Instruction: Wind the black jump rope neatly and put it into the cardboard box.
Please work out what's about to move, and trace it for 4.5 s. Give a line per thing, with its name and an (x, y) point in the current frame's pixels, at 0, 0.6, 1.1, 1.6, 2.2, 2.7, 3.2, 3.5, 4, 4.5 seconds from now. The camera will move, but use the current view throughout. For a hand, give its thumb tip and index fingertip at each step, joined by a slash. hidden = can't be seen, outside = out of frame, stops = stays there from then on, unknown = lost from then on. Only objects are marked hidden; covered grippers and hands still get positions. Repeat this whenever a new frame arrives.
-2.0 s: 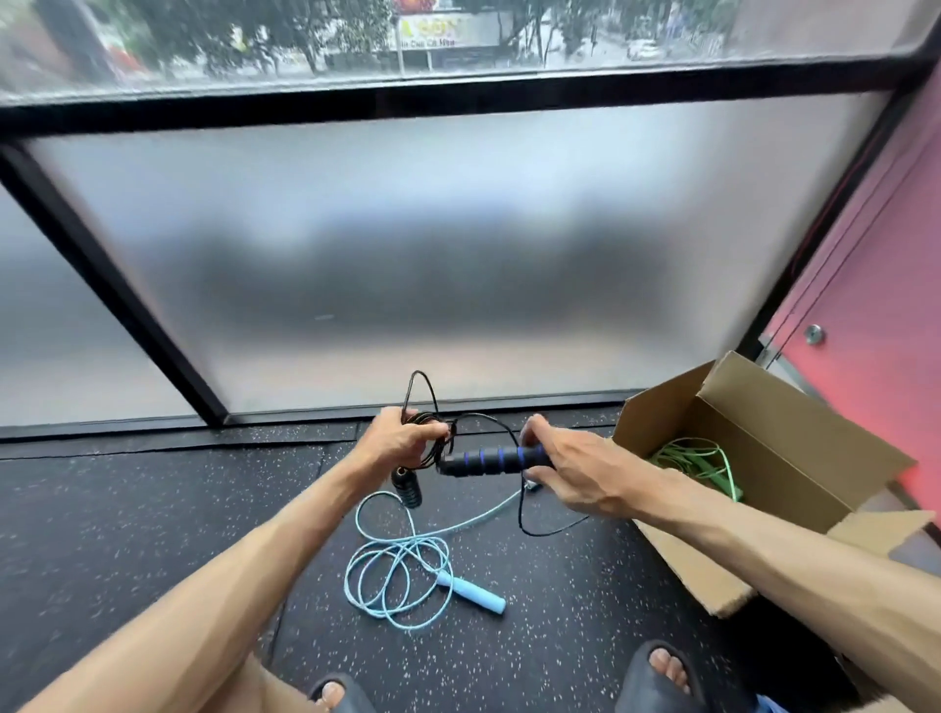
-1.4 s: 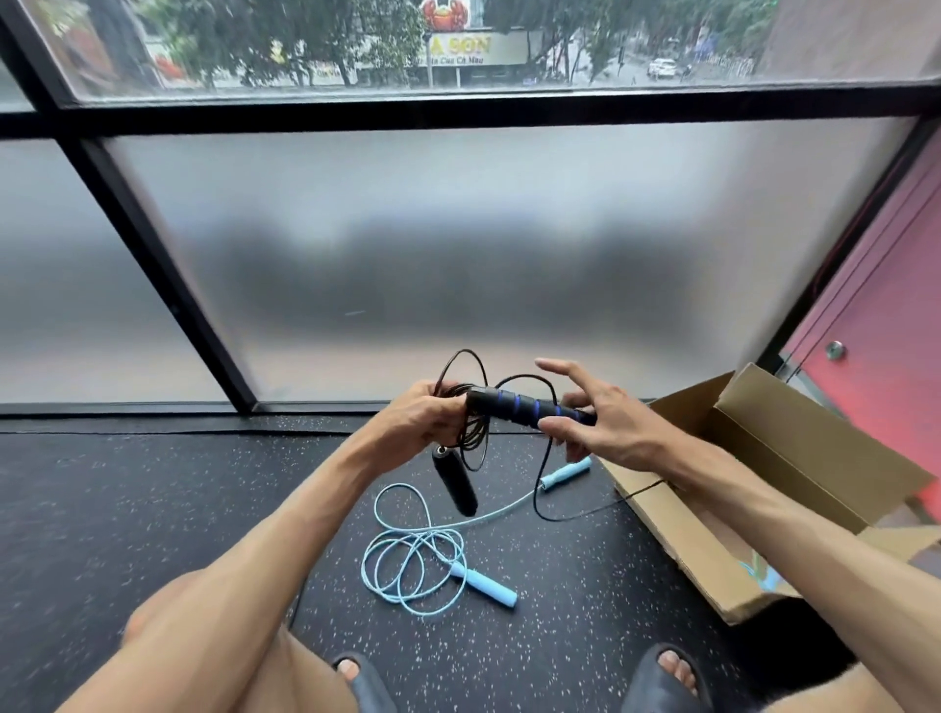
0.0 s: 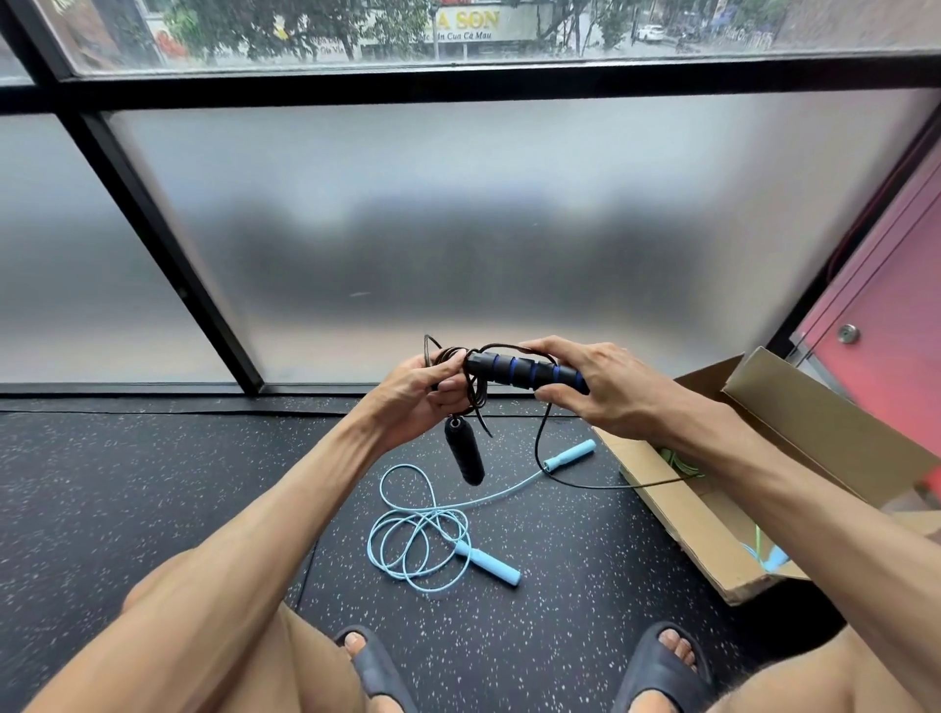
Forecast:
black jump rope: (482, 385) (489, 407) (496, 421) (496, 419) (451, 388) (463, 384) (465, 383) (477, 397) (471, 400) (404, 468)
left hand: (467, 359)/(463, 366) (492, 388)/(480, 390) (504, 393)/(493, 404) (508, 381)/(489, 401) (436, 333)/(418, 351) (444, 342)/(430, 354) (440, 348)/(427, 360) (429, 333)/(435, 366) (218, 395)/(228, 392) (77, 424)/(107, 406)
right hand: (535, 388)/(521, 338) (530, 444)/(493, 377) (507, 469)/(511, 406) (493, 421)/(517, 399) (512, 450)/(526, 461) (497, 425)/(518, 394) (526, 426)/(534, 363) (537, 373)/(546, 372) (696, 407)/(699, 386) (781, 461)/(801, 443)

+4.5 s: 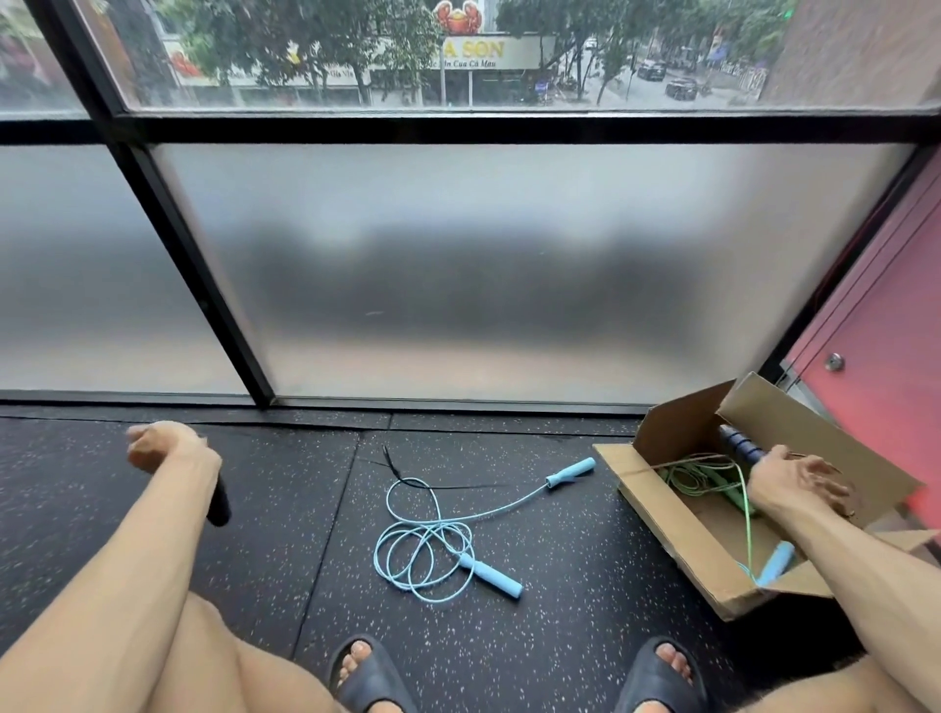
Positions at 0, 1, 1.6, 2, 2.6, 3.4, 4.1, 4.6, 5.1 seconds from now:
black jump rope: (419, 478) (468, 437) (463, 397) (443, 399) (498, 417) (477, 405) (493, 404) (449, 403) (452, 398)
left hand: (118, 430)/(144, 414) (465, 384)/(464, 412) (436, 335)/(455, 346) (445, 335)/(448, 355) (500, 365)/(494, 404) (466, 338)/(472, 356) (469, 376)/(458, 401) (448, 372)/(442, 397) (456, 358)/(452, 392)
right hand: (769, 479)/(788, 463) (497, 426)/(505, 371) (502, 444)/(508, 438) (495, 420)/(500, 429) (515, 367)/(540, 373) (494, 397)/(483, 431) (536, 401)/(544, 399) (554, 382)/(561, 382) (566, 365)/(565, 387)

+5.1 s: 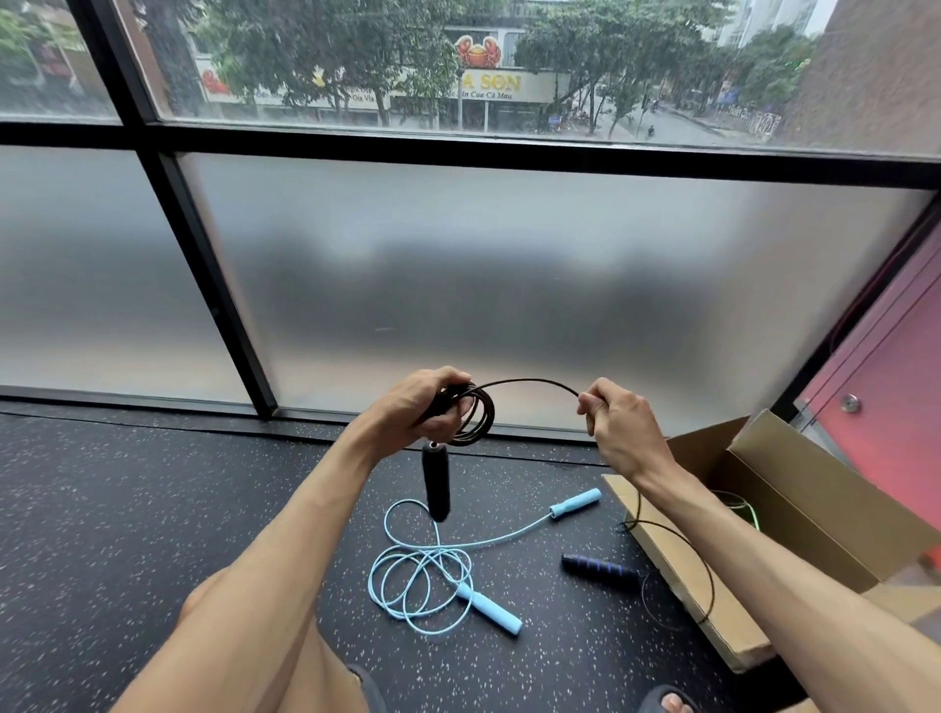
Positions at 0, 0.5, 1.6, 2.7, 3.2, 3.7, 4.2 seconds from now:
black jump rope: (465, 420) (496, 395) (484, 417) (461, 393) (447, 395) (512, 439) (510, 409)
left hand: (472, 380)/(466, 415) (484, 350)/(506, 367) (498, 394)/(495, 411) (449, 345)/(461, 350) (459, 361)/(457, 375) (516, 383)/(522, 434) (490, 354)/(512, 377)
right hand: (583, 393)/(580, 416) (555, 419)/(557, 442) (533, 400)/(535, 412) (524, 474)/(537, 467) (517, 445)/(523, 462) (549, 386)/(549, 413) (542, 407)/(550, 428)

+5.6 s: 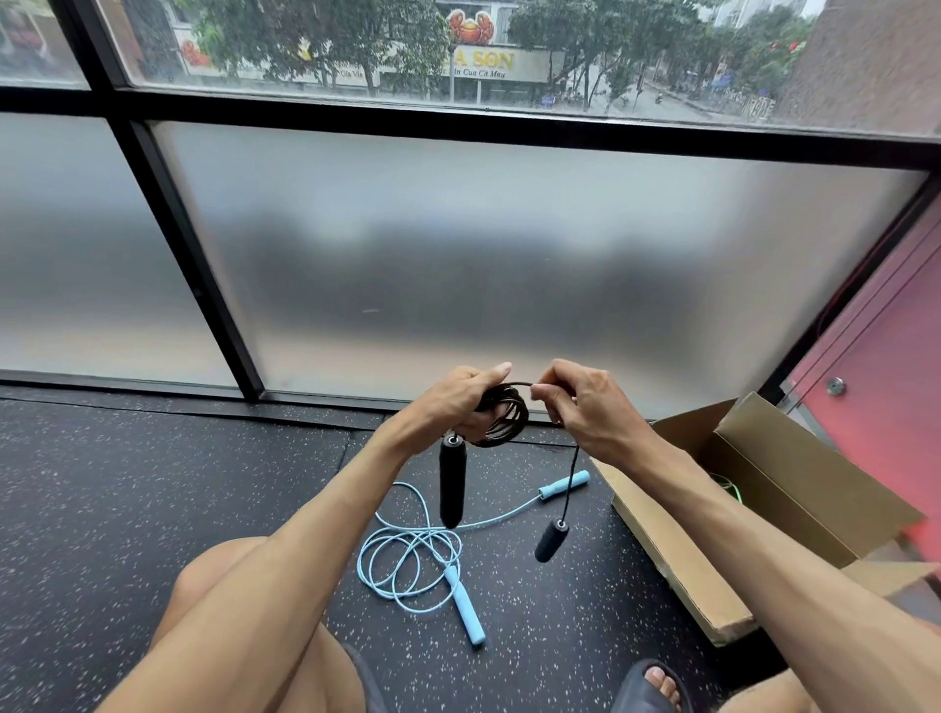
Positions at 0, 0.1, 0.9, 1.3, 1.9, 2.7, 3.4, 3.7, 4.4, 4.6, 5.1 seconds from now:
black jump rope: (500, 426) (506, 424) (463, 382) (453, 384) (496, 434) (508, 403) (585, 430) (694, 437) (837, 489) (817, 502) (731, 519)
green jump rope: (726, 488) (726, 488) (726, 488) (726, 488) (726, 488) (726, 488) (726, 488) (735, 488) (744, 488) (739, 484) (706, 476)
left hand: (512, 367)/(503, 411) (515, 361)/(505, 405) (455, 324)/(465, 334) (455, 319)/(455, 338) (514, 383)/(497, 430) (492, 330)/(499, 371) (559, 353)/(586, 385) (654, 361)/(690, 395) (767, 540)/(758, 543) (709, 511)/(709, 515) (667, 494)/(670, 496)
right hand: (533, 385)/(542, 401) (534, 381)/(545, 398) (502, 467)/(514, 458) (504, 469)/(517, 466) (523, 402)/(528, 417) (544, 368)/(516, 399) (608, 395)/(592, 419) (714, 400)/(702, 425) (853, 450)/(852, 469) (817, 466)/(818, 482) (737, 501)/(723, 503)

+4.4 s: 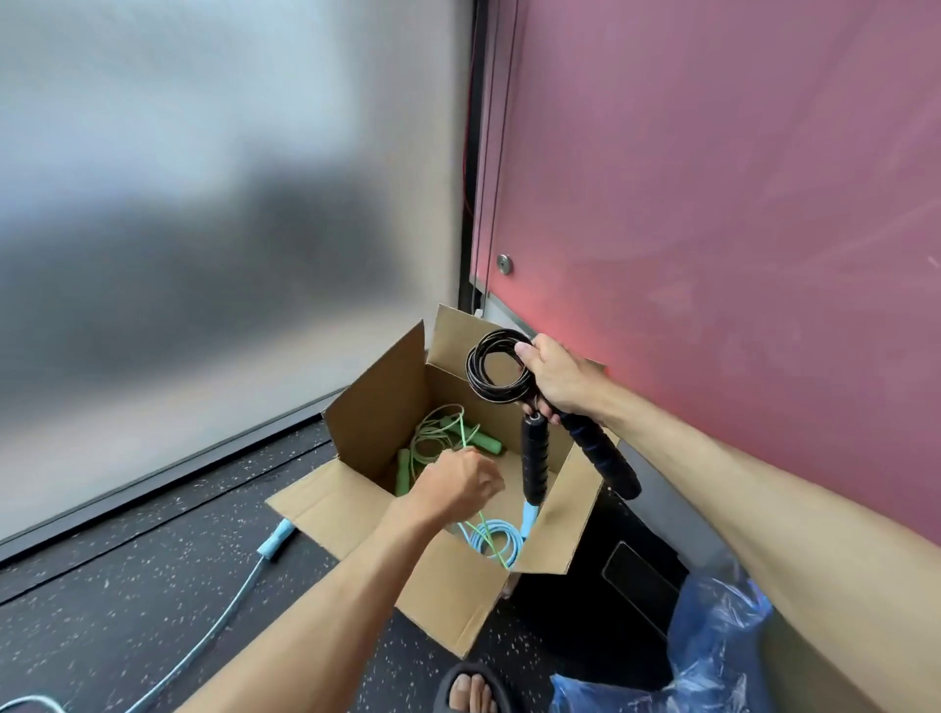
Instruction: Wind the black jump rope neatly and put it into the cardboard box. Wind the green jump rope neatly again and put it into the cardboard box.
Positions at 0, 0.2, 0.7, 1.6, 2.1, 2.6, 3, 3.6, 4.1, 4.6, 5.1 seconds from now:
black jump rope: (522, 397) (518, 412) (472, 455) (460, 489) (469, 460) (494, 435) (465, 451) (451, 452) (450, 470) (426, 514) (322, 702)
green jump rope: (447, 438) (445, 435) (429, 432) (441, 427) (433, 415) (417, 387) (280, 332) (267, 462) (273, 475) (189, 486) outside
left hand: (492, 481)/(488, 487) (436, 475)/(435, 482) (397, 471)/(406, 467) (422, 439)/(431, 424) (412, 441)/(422, 421) (385, 367)/(393, 375) (216, 322)/(225, 335) (224, 458)/(233, 467) (228, 471)/(239, 481) (106, 478)/(125, 487) outside
right hand: (519, 344)/(527, 366) (505, 370)/(511, 388) (468, 433)/(461, 438) (460, 477)/(462, 473) (464, 442)/(465, 445) (500, 405)/(500, 422) (470, 424)/(473, 436) (442, 433)/(447, 429) (435, 421)/(461, 422) (304, 429)/(301, 415) outside

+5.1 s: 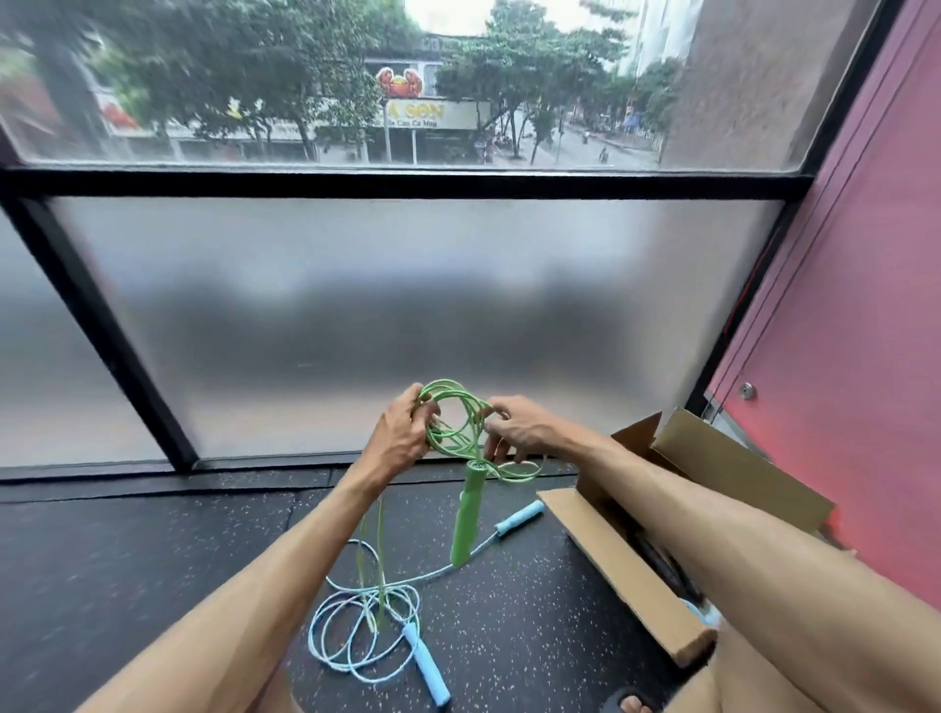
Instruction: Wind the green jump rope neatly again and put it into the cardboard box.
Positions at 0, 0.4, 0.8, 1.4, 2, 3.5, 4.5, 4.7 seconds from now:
green jump rope: (456, 429) (425, 430) (450, 406) (444, 448) (428, 459) (398, 459) (484, 481) (490, 475)
left hand: (431, 401)/(433, 415) (406, 396)/(411, 398) (440, 406)/(409, 389) (427, 420)/(422, 415) (395, 413)/(404, 418) (397, 400)/(410, 395) (274, 383)/(297, 412) (232, 389)/(257, 403)
right hand: (493, 425)/(476, 429) (442, 434)/(440, 436) (458, 395)/(463, 401) (465, 421)/(469, 368) (502, 418)/(499, 403) (418, 455)/(414, 443) (520, 456)/(524, 458) (575, 473)/(563, 472)

